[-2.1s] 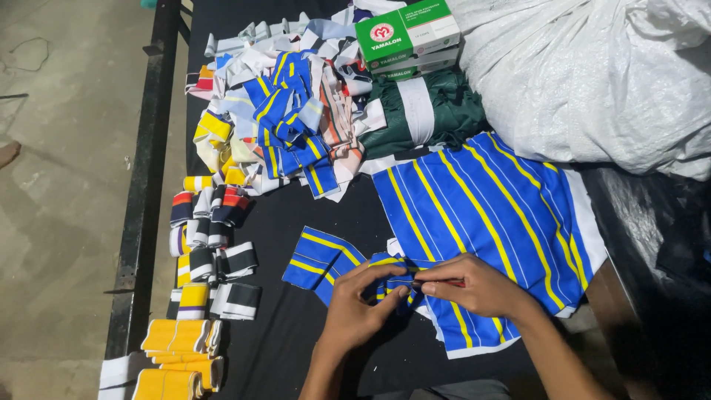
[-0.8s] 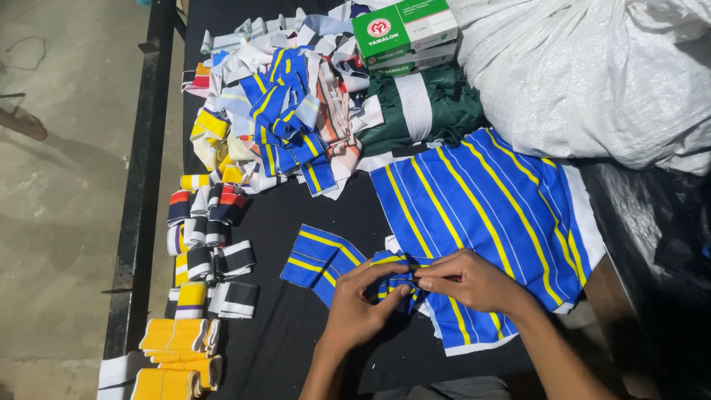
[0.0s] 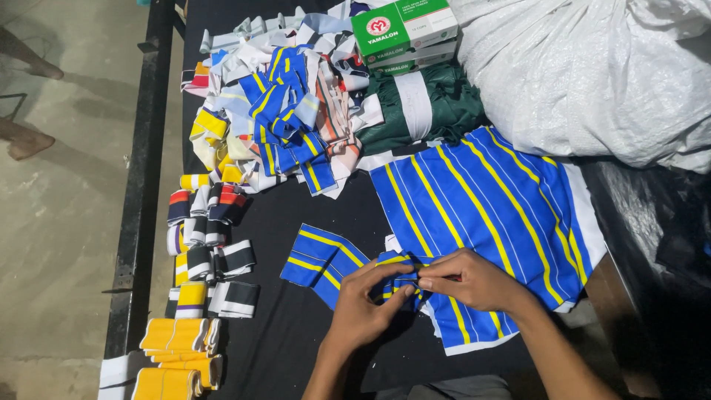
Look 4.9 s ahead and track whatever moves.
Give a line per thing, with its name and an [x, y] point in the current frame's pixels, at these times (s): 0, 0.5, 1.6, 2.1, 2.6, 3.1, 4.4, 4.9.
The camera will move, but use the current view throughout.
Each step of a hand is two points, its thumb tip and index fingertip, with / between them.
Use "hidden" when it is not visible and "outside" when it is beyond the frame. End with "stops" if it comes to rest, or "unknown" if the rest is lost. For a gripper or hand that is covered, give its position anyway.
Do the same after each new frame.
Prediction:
small red and green thread snips: [437, 277] [437, 277] [440, 279] [439, 278] [440, 279] [437, 280] [450, 264] [454, 252]
left hand: [413, 288]/[412, 270] [412, 288]/[411, 269] [420, 292]/[418, 271] [416, 292]/[415, 269] [422, 294]/[420, 271] [403, 288]/[410, 276] [383, 291]/[351, 296] [368, 282]/[389, 288]
right hand: [420, 285]/[412, 290] [422, 283]/[410, 281] [423, 285]/[420, 297] [424, 287]/[413, 286] [422, 287]/[424, 301] [425, 287]/[411, 281] [432, 277]/[423, 270] [431, 254]/[420, 240]

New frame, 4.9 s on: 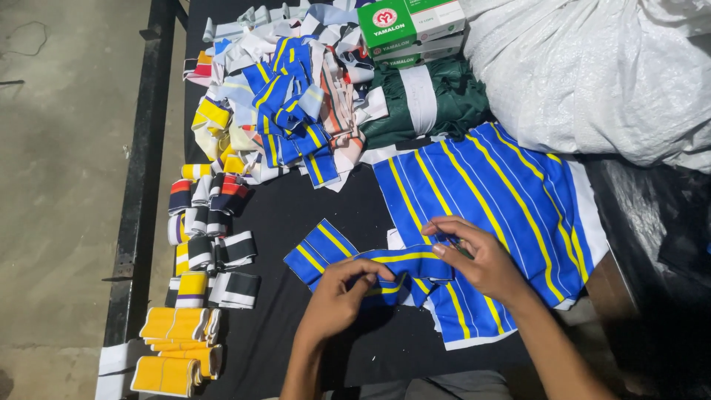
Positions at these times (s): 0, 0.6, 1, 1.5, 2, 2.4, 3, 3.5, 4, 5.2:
small red and green thread snips: [458, 246] [443, 275] [441, 277] [437, 273] [441, 271] stops
left hand: [370, 275]/[391, 281] [397, 277]/[391, 256] [383, 272]/[398, 274] [396, 270]/[395, 260] [406, 285]/[409, 263] [412, 287]/[414, 264] [411, 286]/[413, 261] [415, 287]/[418, 263] [412, 284]/[414, 259] [419, 290]/[423, 260]
right hand: [434, 247]/[423, 234] [431, 287]/[414, 274] [427, 288]/[403, 267] [422, 283]/[409, 271] [426, 280]/[414, 267] [425, 276]/[414, 269] [425, 274]/[413, 267] [427, 275]/[413, 279] [433, 277]/[420, 271] [427, 277]/[431, 292]

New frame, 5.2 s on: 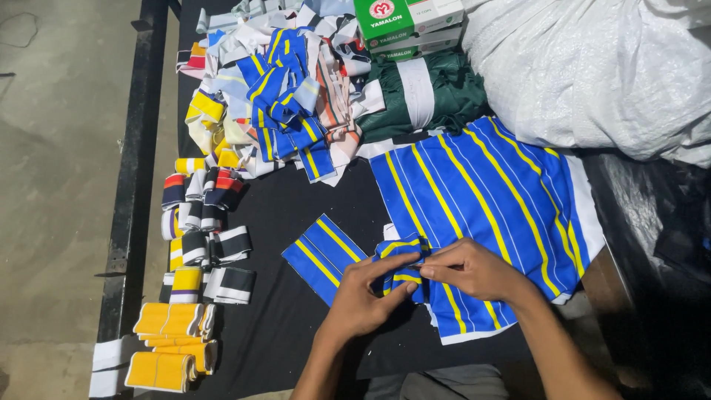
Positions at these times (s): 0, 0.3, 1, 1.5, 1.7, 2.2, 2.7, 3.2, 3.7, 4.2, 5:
blue and yellow striped fabric strip: [399, 273] [400, 275] [402, 277] [397, 264] [397, 267] [390, 267] [393, 257] [383, 259] [385, 260] stops
small red and green thread snips: [442, 267] [443, 267] [444, 268] [445, 259] [445, 254] [450, 247] [449, 247] [438, 258] [432, 264] stops
left hand: [415, 285]/[418, 255] [418, 288]/[422, 257] [419, 290]/[423, 257] [402, 273]/[408, 242] [404, 275]/[407, 233] [391, 278]/[387, 272] [373, 273]/[406, 271] [395, 269]/[391, 254] [399, 269]/[395, 246] [401, 269]/[398, 251] [407, 268]/[405, 255]
right hand: [423, 272]/[427, 288] [422, 273]/[435, 290] [423, 273]/[443, 291] [441, 265]/[420, 265] [419, 266]/[404, 238] [429, 257]/[426, 255] [425, 250]/[421, 247] [430, 258]/[409, 254] [423, 266]/[403, 260] [426, 263]/[404, 258] [422, 268]/[410, 259]

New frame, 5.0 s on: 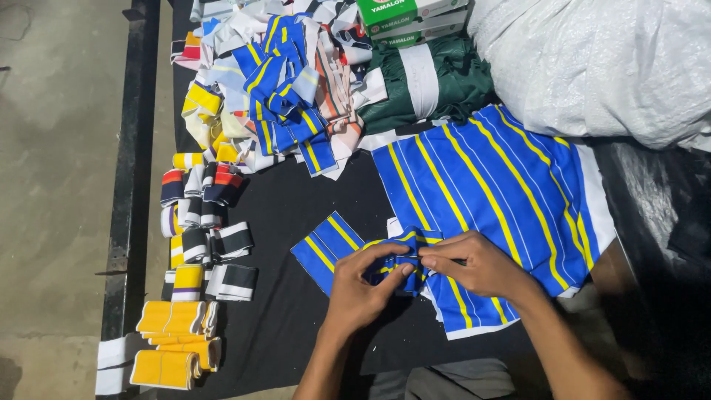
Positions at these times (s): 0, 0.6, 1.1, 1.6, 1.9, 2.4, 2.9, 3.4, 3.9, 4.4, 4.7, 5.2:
blue and yellow striped fabric strip: [391, 261] [394, 261] [394, 264] [395, 265] [395, 266] [394, 265] [401, 254] [389, 267] [391, 273] stops
left hand: [411, 265]/[408, 251] [413, 267]/[411, 251] [418, 269]/[415, 254] [419, 272]/[415, 254] [421, 273]/[417, 256] [418, 273]/[415, 252] [393, 263]/[398, 258] [404, 273]/[405, 259] [410, 279]/[411, 265] stops
right hand: [426, 263]/[414, 254] [426, 263]/[412, 254] [426, 264]/[413, 259] [424, 266]/[411, 264] [423, 267]/[417, 277] [427, 268]/[414, 262] [427, 271]/[414, 266] [428, 270]/[416, 264] [426, 275]/[414, 267] [425, 275]/[413, 268] [426, 276]/[411, 272] [426, 278]/[412, 274]

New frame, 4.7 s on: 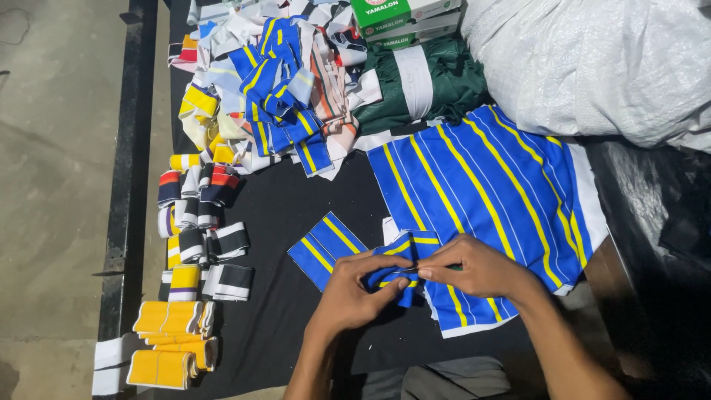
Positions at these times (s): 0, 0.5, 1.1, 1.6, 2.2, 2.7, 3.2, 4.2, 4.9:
blue and yellow striped fabric strip: [387, 274] [387, 275] [386, 276] [389, 277] [390, 277] [390, 267] [400, 263] [385, 265] [387, 268]
small red and green thread snips: [437, 268] [438, 268] [436, 267] [437, 270] [437, 271] [446, 254] [452, 248] [434, 267] [437, 266]
left hand: [408, 282]/[411, 264] [408, 282]/[411, 264] [409, 283]/[413, 263] [413, 285]/[417, 262] [414, 286]/[420, 260] [390, 274]/[408, 257] [398, 273]/[393, 261] [401, 275]/[397, 259] [410, 278]/[404, 262]
right hand: [421, 274]/[407, 270] [422, 277]/[408, 272] [421, 275]/[410, 272] [420, 276]/[420, 289] [420, 279]/[411, 283] [428, 265]/[412, 252] [433, 260]/[427, 251] [424, 277]/[408, 266] [422, 271]/[409, 266]

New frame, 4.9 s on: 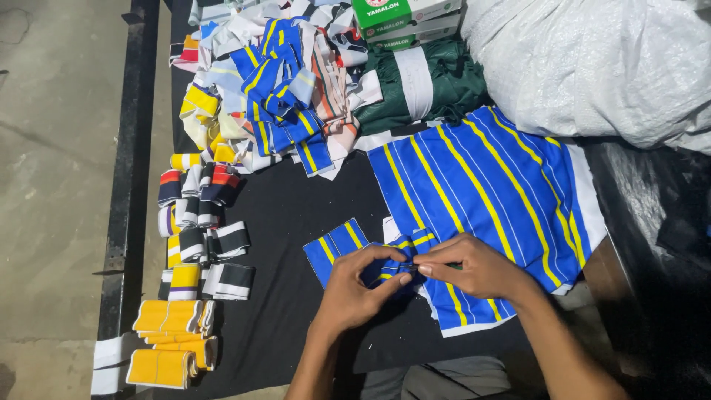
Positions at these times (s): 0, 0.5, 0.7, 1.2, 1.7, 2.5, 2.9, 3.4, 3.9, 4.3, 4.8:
left hand: [410, 277]/[404, 261] [407, 275]/[406, 261] [411, 278]/[410, 264] [411, 279]/[410, 263] [413, 281]/[413, 263] [415, 282]/[415, 264] [402, 274]/[406, 258] [408, 283]/[415, 262] stops
right hand: [422, 270]/[409, 265] [424, 274]/[412, 263] [421, 275]/[408, 267] [424, 274]/[413, 266] [422, 276]/[415, 280] [423, 275]/[430, 288] [427, 271]/[415, 267] [422, 278]/[416, 283] [423, 281]/[414, 279] [420, 281]/[440, 292] [420, 281]/[428, 291]

